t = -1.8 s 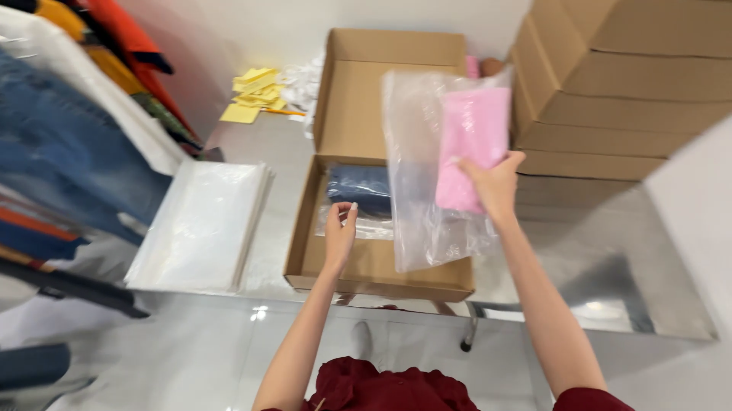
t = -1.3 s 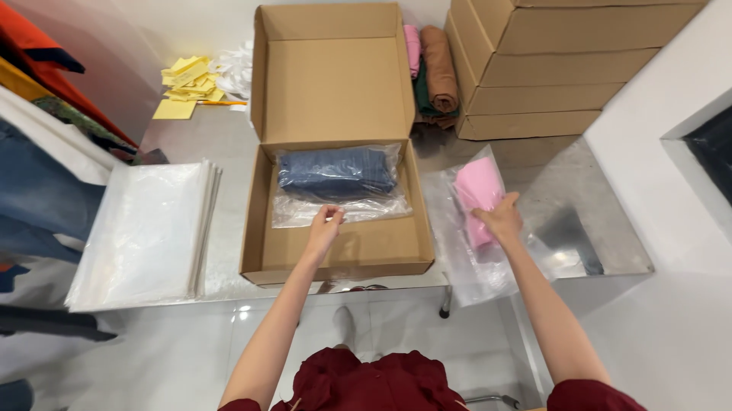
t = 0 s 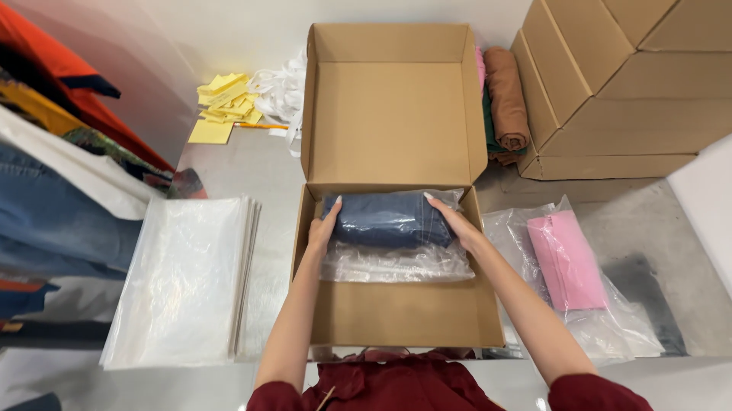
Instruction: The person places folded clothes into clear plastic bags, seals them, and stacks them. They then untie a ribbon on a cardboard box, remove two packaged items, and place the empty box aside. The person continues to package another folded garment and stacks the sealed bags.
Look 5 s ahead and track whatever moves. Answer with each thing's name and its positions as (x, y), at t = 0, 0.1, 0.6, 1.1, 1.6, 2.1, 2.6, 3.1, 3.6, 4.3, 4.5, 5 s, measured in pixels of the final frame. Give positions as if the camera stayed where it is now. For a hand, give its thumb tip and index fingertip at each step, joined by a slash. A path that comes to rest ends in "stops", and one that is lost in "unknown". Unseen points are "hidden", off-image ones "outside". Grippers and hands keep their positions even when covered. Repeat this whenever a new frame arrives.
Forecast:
cardboard mailer box: (395, 188) (395, 188) (395, 188) (395, 188) (395, 188) (395, 188) (386, 200) (386, 184) (387, 203) (375, 346) (366, 333) (373, 301)
bagged rolled blue jeans: (389, 223) (391, 224) (515, 225) (640, 268) (619, 260) (626, 269) stops
left hand: (347, 196)/(325, 217) (345, 202)/(325, 220) (441, 186)/(430, 195) (519, 235)/(523, 236) (498, 237)/(496, 237) (405, 236)/(411, 236) (276, 199)/(282, 202) (314, 117)/(305, 125) (298, 185)/(298, 182) (240, 318)/(229, 284) (256, 358)/(258, 319) (283, 381)/(292, 342)
right hand: (407, 188)/(429, 206) (411, 189)/(427, 206) (572, 214)/(555, 220) (696, 293)/(654, 289) (653, 281)/(686, 301) (570, 252)/(590, 225) (457, 221)/(466, 209) (462, 211)/(471, 207) (454, 189)/(475, 180) (521, 334)/(554, 313) (507, 355)/(496, 331) (478, 383)/(470, 337)

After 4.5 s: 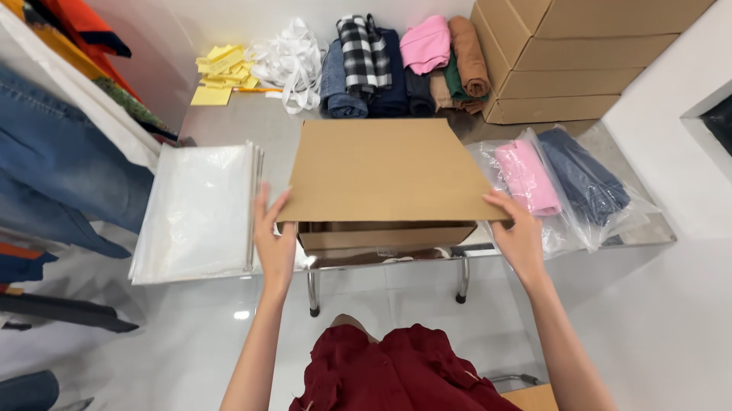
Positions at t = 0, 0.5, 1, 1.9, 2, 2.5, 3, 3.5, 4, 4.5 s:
cardboard mailer box: (383, 183) (382, 188) (387, 184) (393, 179) (393, 179) (455, 18) outside outside outside outside
left hand: (290, 224)/(290, 190) (306, 273)/(312, 237) (334, 267)/(310, 230) (307, 205)/(300, 213) (316, 198)/(308, 211) (325, 107)/(340, 114) outside outside outside outside
right hand: (494, 221)/(484, 198) (472, 268)/(462, 229) (474, 268)/(464, 234) (474, 215)/(480, 209) (473, 213)/(480, 206) (586, 121)/(617, 75) outside outside outside outside

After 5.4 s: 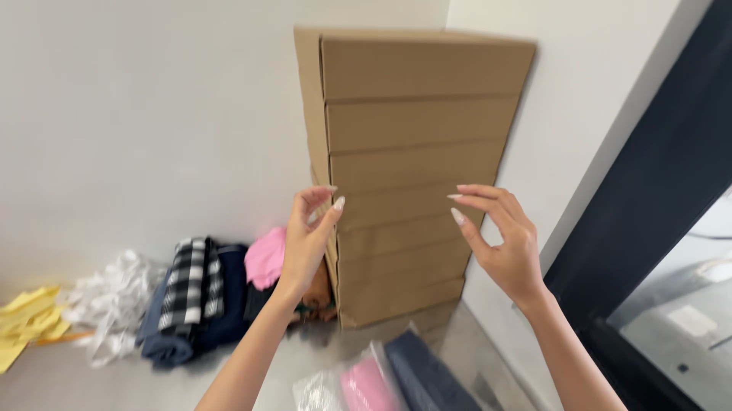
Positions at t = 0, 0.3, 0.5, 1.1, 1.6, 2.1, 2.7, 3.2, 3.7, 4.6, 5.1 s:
rolled pink garment: (368, 387) (368, 387) (368, 387) (369, 409) outside outside outside outside outside outside outside
clear plastic bag: (343, 388) (343, 388) (343, 388) outside outside outside outside outside outside outside outside
left hand: (339, 203)/(327, 191) (327, 312)/(326, 310) (317, 374)/(303, 372) outside outside outside outside outside outside outside outside
right hand: (456, 215)/(454, 199) (452, 307)/(446, 302) (433, 371)/(437, 349) (375, 407)/(382, 376) outside outside outside outside outside outside (281, 410)/(294, 409)

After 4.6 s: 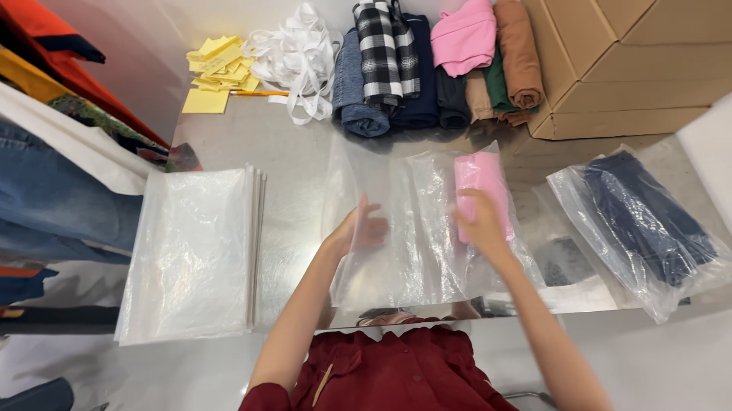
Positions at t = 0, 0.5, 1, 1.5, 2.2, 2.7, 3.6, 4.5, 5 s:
rolled pink garment: (482, 196) (474, 198) (471, 195) (465, 195) (444, 196) (309, 209) (487, 99) (531, 10) (529, 21)
clear plastic bag: (426, 228) (414, 235) (415, 233) (405, 237) (396, 247) (446, 210) (440, 233) stops
left hand: (362, 192)/(378, 205) (393, 195)/(409, 203) (390, 164)/(400, 187) (419, 185)/(436, 186) (472, 191)/(432, 188) (315, 203)/(300, 203) (484, 94)/(463, 106) (523, 31)/(496, 33) (511, 49)/(490, 54)
right hand: (454, 210)/(459, 190) (496, 201)/(497, 203) (502, 200)/(503, 199) (498, 194)/(496, 194) (483, 196)/(480, 194) (539, 196)/(548, 195) (508, 112)/(516, 102) (552, 29)/(561, 25) (559, 65)/(563, 52)

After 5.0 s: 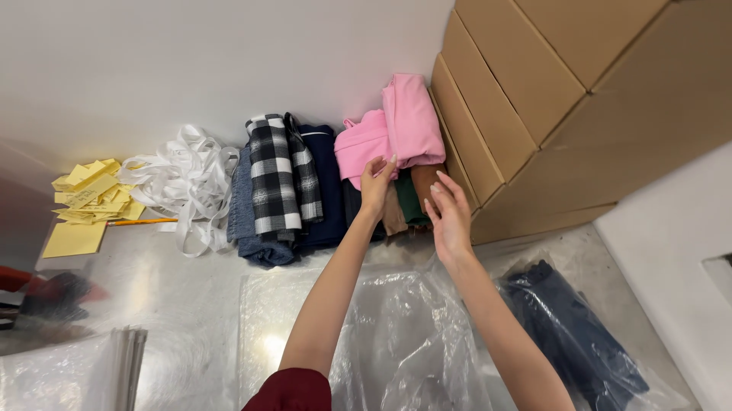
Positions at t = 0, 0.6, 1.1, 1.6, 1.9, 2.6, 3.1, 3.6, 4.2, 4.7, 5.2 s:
clear plastic bag: (366, 340) (366, 340) (351, 352) (349, 362) (352, 358) (357, 355) (348, 349) (337, 346) (331, 351) (330, 352) (339, 347)
left hand: (398, 157)/(383, 156) (308, 312)/(304, 297) (286, 378)/(278, 352) (279, 390)/(273, 362) (274, 383)/(266, 356) (258, 316)/(248, 293) (316, 372)/(306, 344) (342, 381)/(334, 355) outside outside/(391, 410) outside
right hand: (435, 191)/(440, 174) (473, 308)/(468, 297) (316, 377)/(309, 362) (361, 315)/(361, 290) (392, 294)/(410, 274) (410, 294)/(421, 268) (348, 378)/(347, 351) (435, 396)/(434, 370) outside outside/(405, 397) outside/(421, 389)

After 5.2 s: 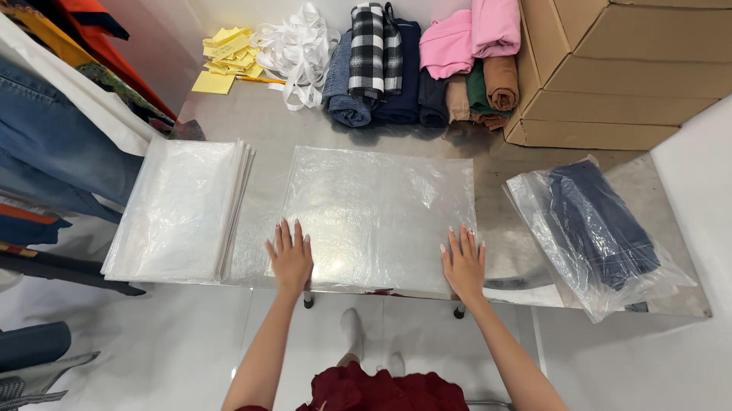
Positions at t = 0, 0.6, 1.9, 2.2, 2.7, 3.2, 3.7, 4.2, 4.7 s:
clear plastic bag: (380, 220) (372, 217) (371, 229) (368, 228) (364, 218) (372, 215) (416, 211) (418, 219) (419, 218)
left hand: (309, 237)/(299, 223) (376, 235)/(372, 218) (335, 176)/(331, 164) (329, 182)/(323, 169) (309, 231)/(296, 217) (286, 210)/(274, 212) (459, 229)/(452, 231) (398, 210)/(396, 195) (403, 222)/(397, 205)
right hand: (442, 249)/(449, 230) (416, 210)/(418, 192) (407, 184)/(415, 166) (428, 204)/(437, 189) (444, 255)/(449, 233) (449, 251)/(455, 231) (475, 221)/(456, 223) (459, 234)/(460, 237) (462, 236)/(466, 239)

